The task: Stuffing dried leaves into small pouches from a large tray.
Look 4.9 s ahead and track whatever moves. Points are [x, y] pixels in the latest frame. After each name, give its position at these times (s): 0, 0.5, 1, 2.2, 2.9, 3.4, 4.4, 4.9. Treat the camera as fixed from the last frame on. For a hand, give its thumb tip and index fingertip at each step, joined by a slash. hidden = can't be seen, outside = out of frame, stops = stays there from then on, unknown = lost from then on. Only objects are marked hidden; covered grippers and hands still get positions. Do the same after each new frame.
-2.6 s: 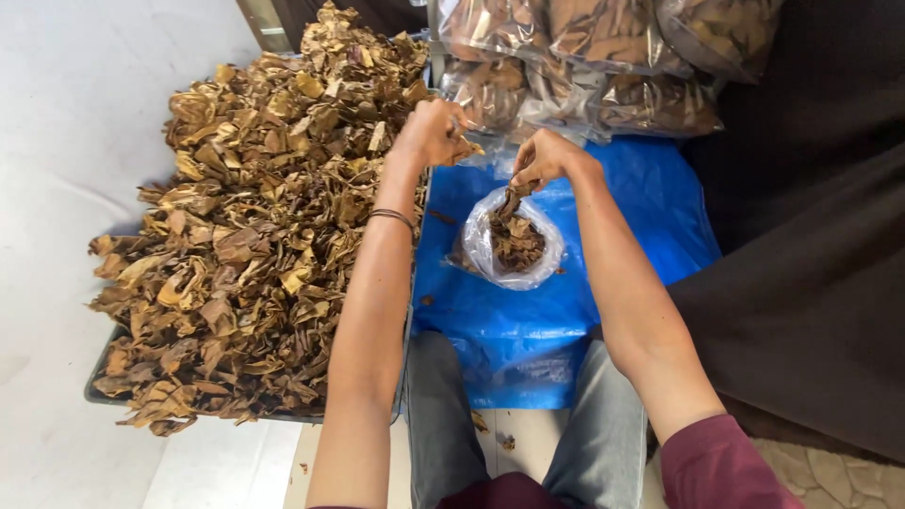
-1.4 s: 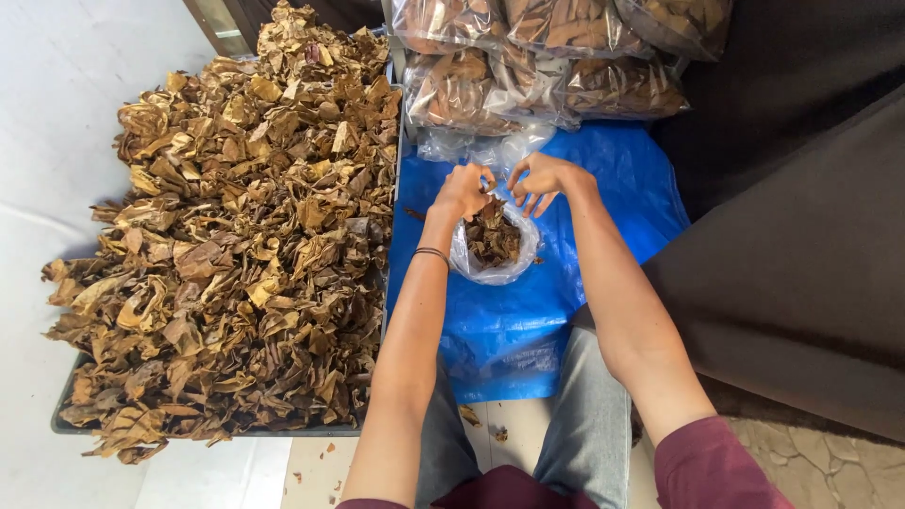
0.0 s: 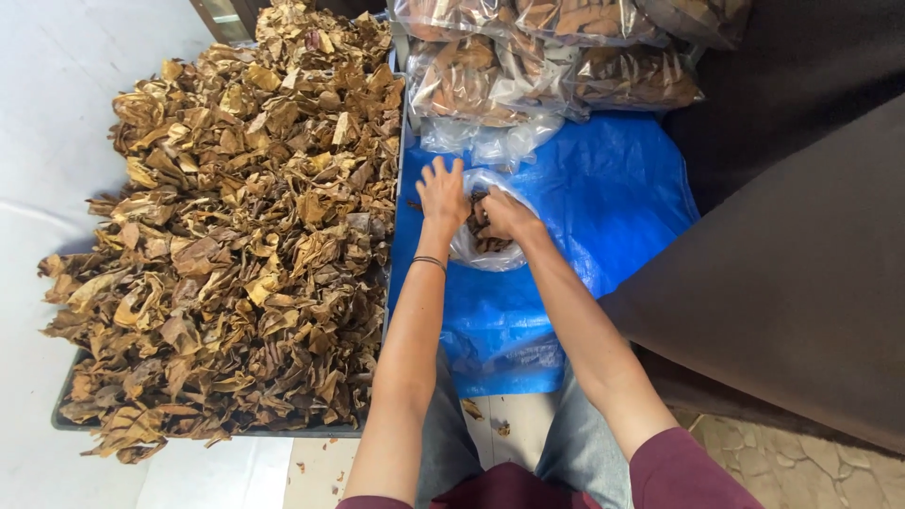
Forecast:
handful of brown dried leaves: hidden hidden hidden hidden hidden [173, 263] [162, 215] [179, 185]
left hand: [460, 202]/[457, 171] [453, 206]/[457, 192] [450, 203]/[449, 188] [381, 128]/[371, 116] [129, 243]/[117, 231] [149, 295]/[151, 244] [109, 281]/[129, 247] [153, 289]/[165, 244]
right hand: [479, 236]/[483, 224] [485, 247]/[490, 234] [482, 214]/[483, 210] [422, 131]/[421, 126] [174, 275]/[165, 238] [205, 279]/[173, 253] [179, 238]/[150, 203] [191, 213]/[164, 173]

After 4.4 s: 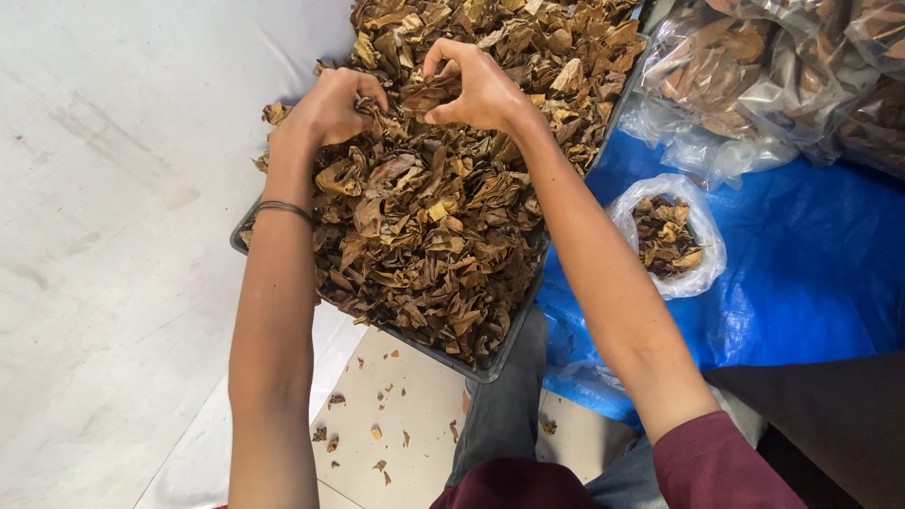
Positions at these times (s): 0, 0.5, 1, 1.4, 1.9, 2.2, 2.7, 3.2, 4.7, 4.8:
handful of brown dried leaves: [430, 92] [464, 70] [541, 63] [662, 110] [708, 195] [693, 205] [693, 209] [687, 207] [664, 229] [663, 228]
left hand: [360, 131]/[386, 108] [387, 154]/[408, 119] [402, 161]/[422, 118] [518, 112]/[535, 84] [660, 178]/[668, 168] [675, 196]/[684, 187] [667, 223]/[672, 213] [646, 228]/[644, 211] [630, 215]/[635, 214] [633, 214]/[638, 213]
right hand: [431, 118]/[427, 76] [457, 100]/[459, 53] [533, 92]/[542, 46] [647, 134]/[667, 94] [691, 209]/[707, 176] [678, 222]/[695, 196] [657, 223]/[672, 204] [697, 224]/[698, 210] [671, 239]/[667, 217] [672, 237]/[667, 220]

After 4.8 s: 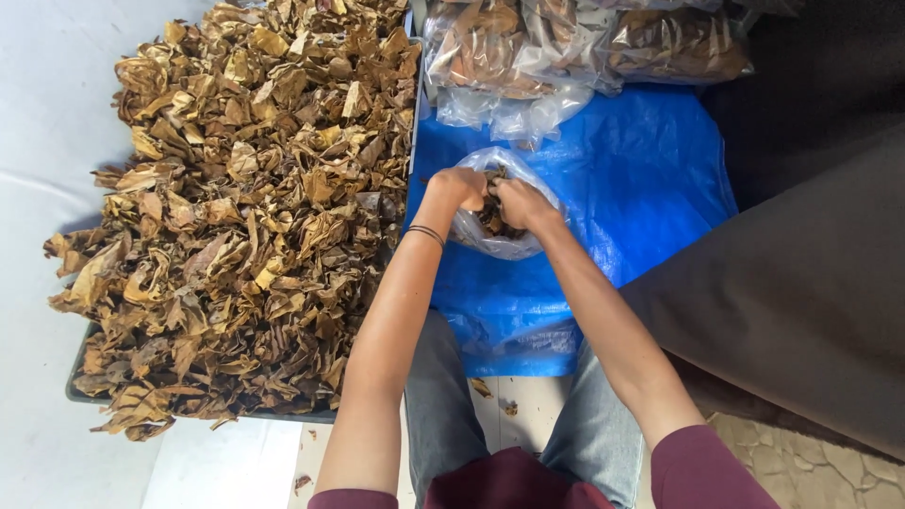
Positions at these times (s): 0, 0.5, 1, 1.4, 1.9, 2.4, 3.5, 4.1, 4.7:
handful of yellowish dried leaves: hidden hidden hidden hidden hidden [111, 307] [123, 187] [412, 153] [506, 204]
handful of brown dried leaves: hidden hidden hidden hidden hidden [44, 307] [26, 247] [175, 144] [448, 150]
left hand: [469, 199]/[475, 195] [453, 168]/[467, 165] [270, 144]/[296, 126] [78, 244]/[93, 215] [66, 313]/[52, 277] [57, 343]/[69, 287] [33, 276]/[40, 221] [173, 168]/[179, 105] [437, 158]/[459, 127]
right hand: [503, 209]/[495, 195] [489, 170]/[481, 167] [341, 149]/[329, 120] [178, 269]/[161, 224] [140, 359]/[88, 315] [131, 290]/[103, 291] [172, 189]/[144, 176] [439, 160]/[427, 146] [514, 217]/[510, 197]

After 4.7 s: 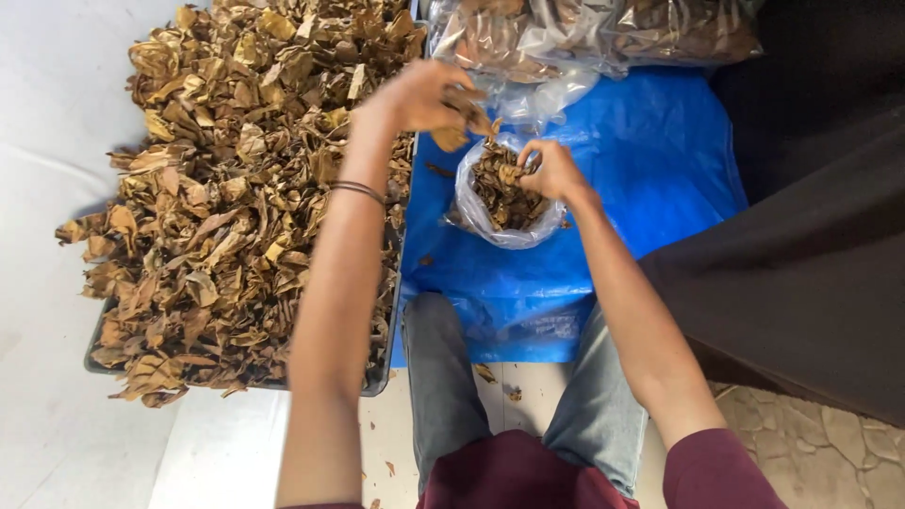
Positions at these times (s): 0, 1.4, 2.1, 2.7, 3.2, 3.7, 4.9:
small open clear plastic pouch: [509, 194] [515, 202] [520, 203] [525, 205] [526, 202] [517, 200] [516, 203]
handful of brown dried leaves: [461, 116] [538, 186] hidden hidden hidden hidden hidden
left hand: [450, 123]/[472, 95] [541, 215]/[551, 174] [544, 220]/[544, 209] [557, 200]/[561, 195] [552, 217]/[551, 186] [550, 204]/[549, 185] [511, 153]/[520, 151]
right hand: [521, 186]/[518, 167] [569, 193]/[567, 188] [580, 179]/[573, 182] [583, 175]/[578, 177] [573, 176]/[570, 177] [573, 177]/[568, 179] [542, 168]/[553, 157]

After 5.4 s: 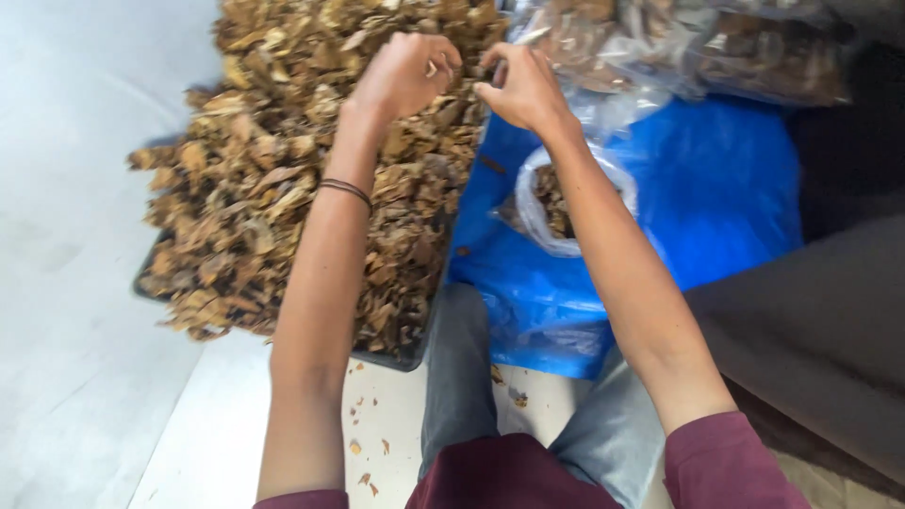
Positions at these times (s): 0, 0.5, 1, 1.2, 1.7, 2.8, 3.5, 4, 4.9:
handful of golden-brown dried leaves: hidden hidden hidden [241, 161] [224, 154] [309, 78] [421, 44] [584, 50] [615, 178]
handful of tan dried leaves: hidden hidden hidden [194, 177] [183, 178] [136, 108] [257, 42] [464, 17] [588, 168]
left hand: [437, 78]/[452, 63] [207, 146]/[206, 118] [227, 206]/[189, 148] [214, 208]/[194, 154] [211, 198]/[180, 150] [157, 127]/[146, 96] [283, 48]/[254, 9] [484, 18]/outside [593, 180]/[604, 151]
right hand: [485, 89]/[487, 70] [278, 157]/[259, 133] [257, 190]/[257, 144] [259, 183]/[250, 158] [250, 157]/[234, 137] [311, 83]/[309, 73] [437, 46]/[451, 23] [606, 59]/[625, 40] [616, 186]/[617, 173]

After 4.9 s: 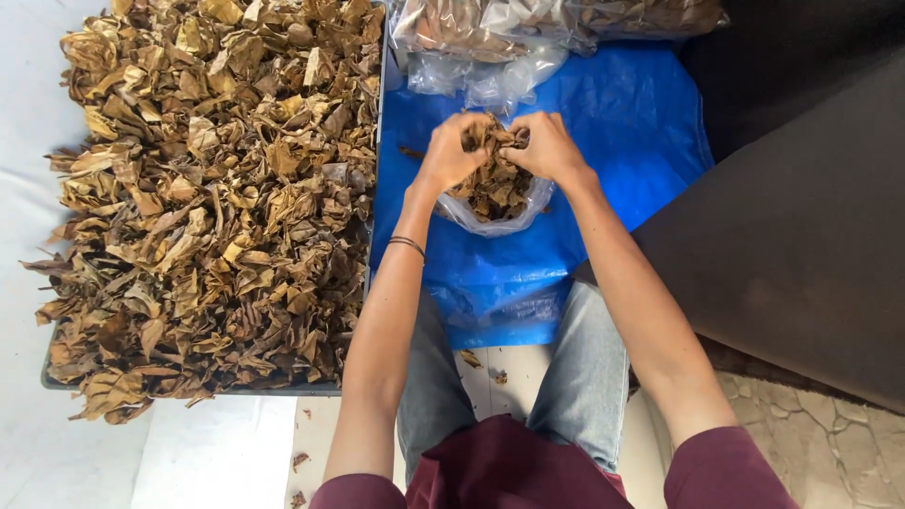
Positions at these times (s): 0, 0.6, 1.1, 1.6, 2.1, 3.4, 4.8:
small open clear plastic pouch: [493, 185] [498, 177] [497, 173] [500, 171] [497, 168] [494, 173] [480, 171]
left hand: [487, 151]/[490, 120] [500, 182]/[502, 163] [517, 191]/[515, 160] [513, 203]/[523, 169] [518, 182]/[521, 158] [454, 180]/[436, 146] [439, 151]/[421, 146]
right hand: [510, 152]/[508, 139] [528, 156]/[529, 138] [533, 136]/[525, 135] [531, 135]/[524, 134] [529, 134]/[528, 127] [477, 192]/[470, 168] [471, 149]/[459, 136]

